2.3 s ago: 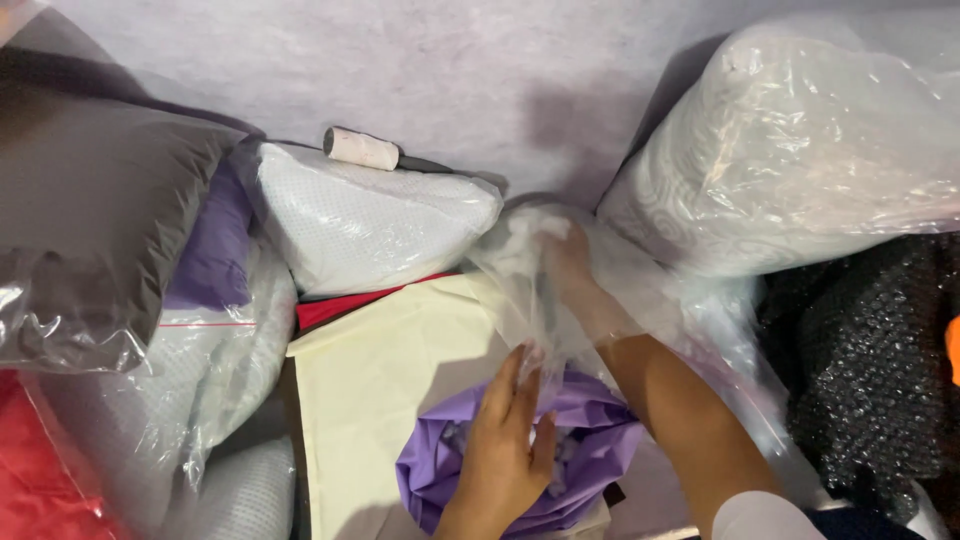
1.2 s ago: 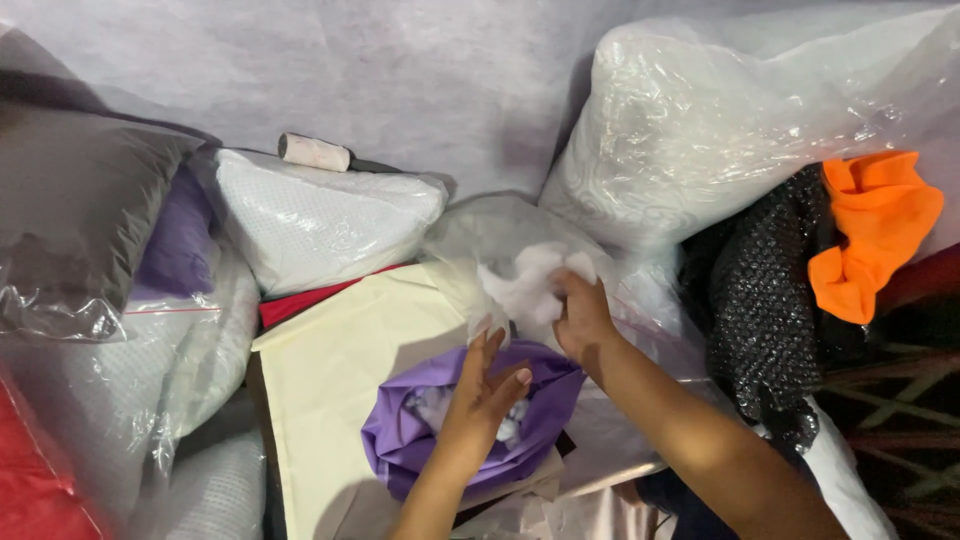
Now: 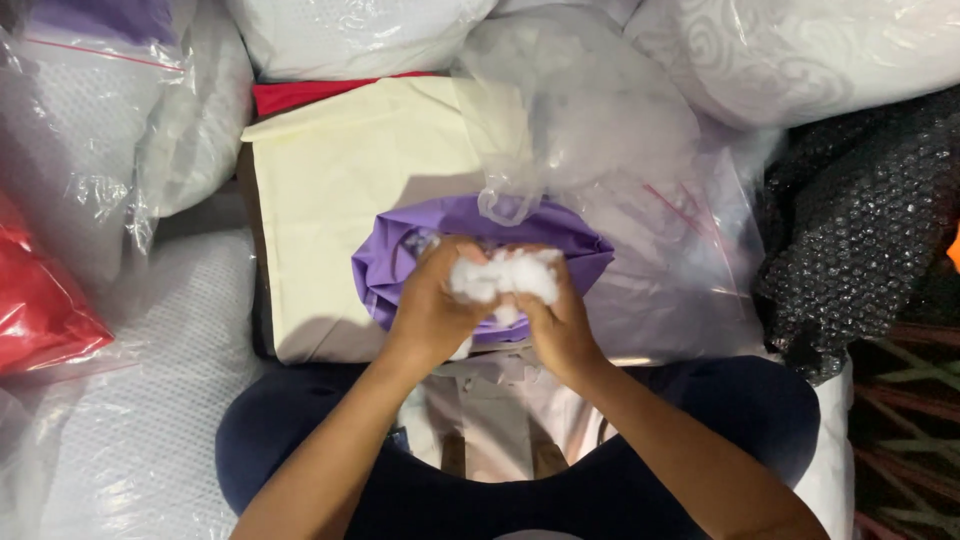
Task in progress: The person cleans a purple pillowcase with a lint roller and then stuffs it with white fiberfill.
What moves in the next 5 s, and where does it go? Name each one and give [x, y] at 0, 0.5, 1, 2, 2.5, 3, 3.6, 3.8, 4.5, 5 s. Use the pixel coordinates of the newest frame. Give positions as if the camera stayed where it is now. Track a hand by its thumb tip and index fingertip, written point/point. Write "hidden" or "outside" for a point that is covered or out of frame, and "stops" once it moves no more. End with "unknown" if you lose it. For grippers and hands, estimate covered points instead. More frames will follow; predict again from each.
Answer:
clump of white fiberfill: [504, 279] [496, 263] [522, 258] [493, 267] [473, 265] [484, 268] [465, 278] [444, 273] [371, 262] [374, 271]
left hand: [506, 301]/[484, 262] [450, 283]/[442, 241] [474, 290]/[478, 266] [450, 282]/[466, 232] [459, 281]/[470, 239] [428, 295]/[445, 251] [415, 332]/[442, 288] [402, 317]/[413, 274] [396, 278]/[377, 242] [390, 298]/[382, 250]
right hand: [511, 291]/[520, 254] [552, 270]/[563, 233] [578, 244]/[568, 231] [541, 261]/[537, 252] [495, 297]/[504, 257] [551, 261]/[548, 262] [495, 314]/[492, 314] [491, 319]/[483, 301] [477, 324]/[463, 314] [455, 347]/[439, 310]

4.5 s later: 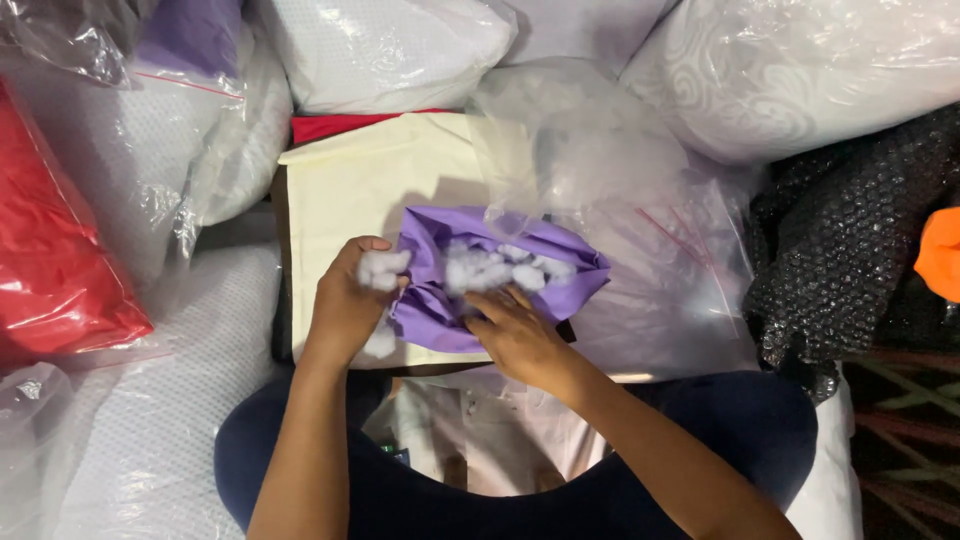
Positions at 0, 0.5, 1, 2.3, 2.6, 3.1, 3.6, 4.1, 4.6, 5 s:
clump of white fiberfill: [384, 272] [387, 279] [443, 289] [461, 278] [453, 276] [466, 276] [464, 266] [437, 272] [403, 274] [394, 255]
left hand: [406, 286]/[390, 253] [400, 304]/[394, 260] [438, 326]/[430, 259] [428, 299]/[442, 259] [429, 282]/[432, 243] [451, 306]/[448, 266] [371, 267]/[385, 256] [371, 298]/[366, 284] [391, 315]/[383, 283] [388, 257]/[394, 238]
right hand: [480, 334]/[467, 324] [459, 356]/[444, 320] [458, 341]/[461, 282] [496, 278]/[485, 250] [475, 295]/[472, 256] [488, 290]/[486, 257] [505, 265]/[503, 258] [453, 306]/[441, 289] [435, 321]/[413, 299] [424, 341]/[437, 290]

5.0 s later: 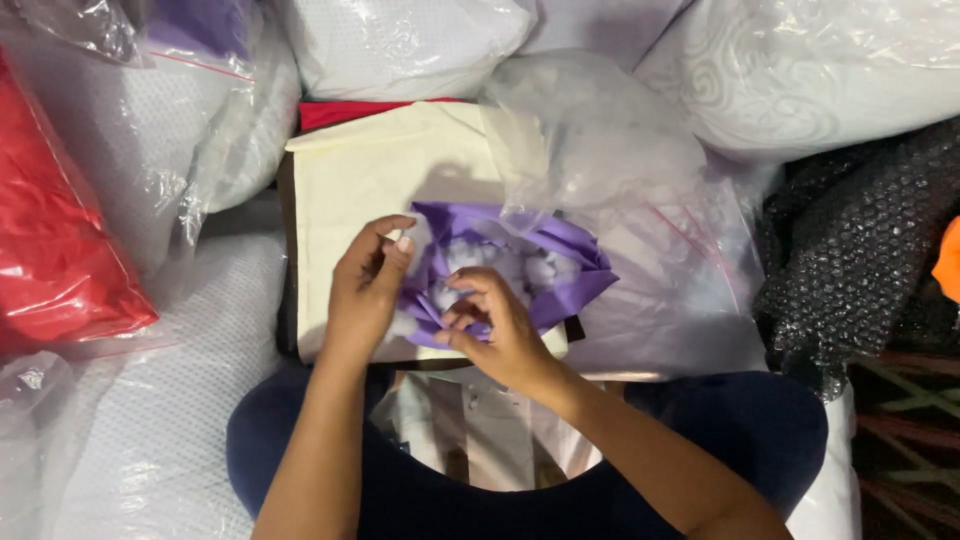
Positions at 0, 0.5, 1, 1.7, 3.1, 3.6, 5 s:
purple pillowcase: [502, 274] [502, 274] [502, 274] [496, 280] [500, 281] [499, 288] [501, 300]
clump of white fiberfill: [413, 243] [492, 276] [488, 277] [504, 278] stops
left hand: [407, 245]/[414, 226] [451, 294]/[464, 236] [469, 280]/[475, 251] [434, 257]/[404, 217] [419, 281]/[392, 239] [425, 303]/[459, 248] [521, 217]/[529, 199]
right hand: [439, 331]/[454, 281] [494, 281]/[496, 267] [500, 266]/[499, 258] [544, 265]/[558, 249] [599, 261]/[614, 270] [580, 272]/[569, 241] [583, 205]/[580, 175]

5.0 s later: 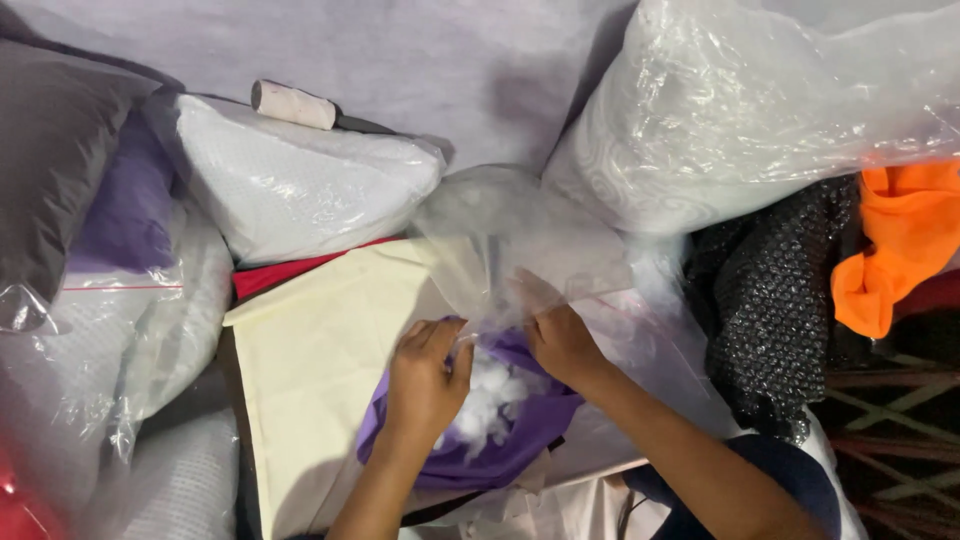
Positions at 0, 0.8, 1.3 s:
clear plastic bag: [513, 252] [476, 245] [490, 255]
left hand: [468, 345]/[471, 328] [464, 365]/[461, 356] [459, 363]/[467, 341]
right hand: [525, 310]/[515, 281] [469, 193]/[458, 188] [461, 233]/[449, 230]

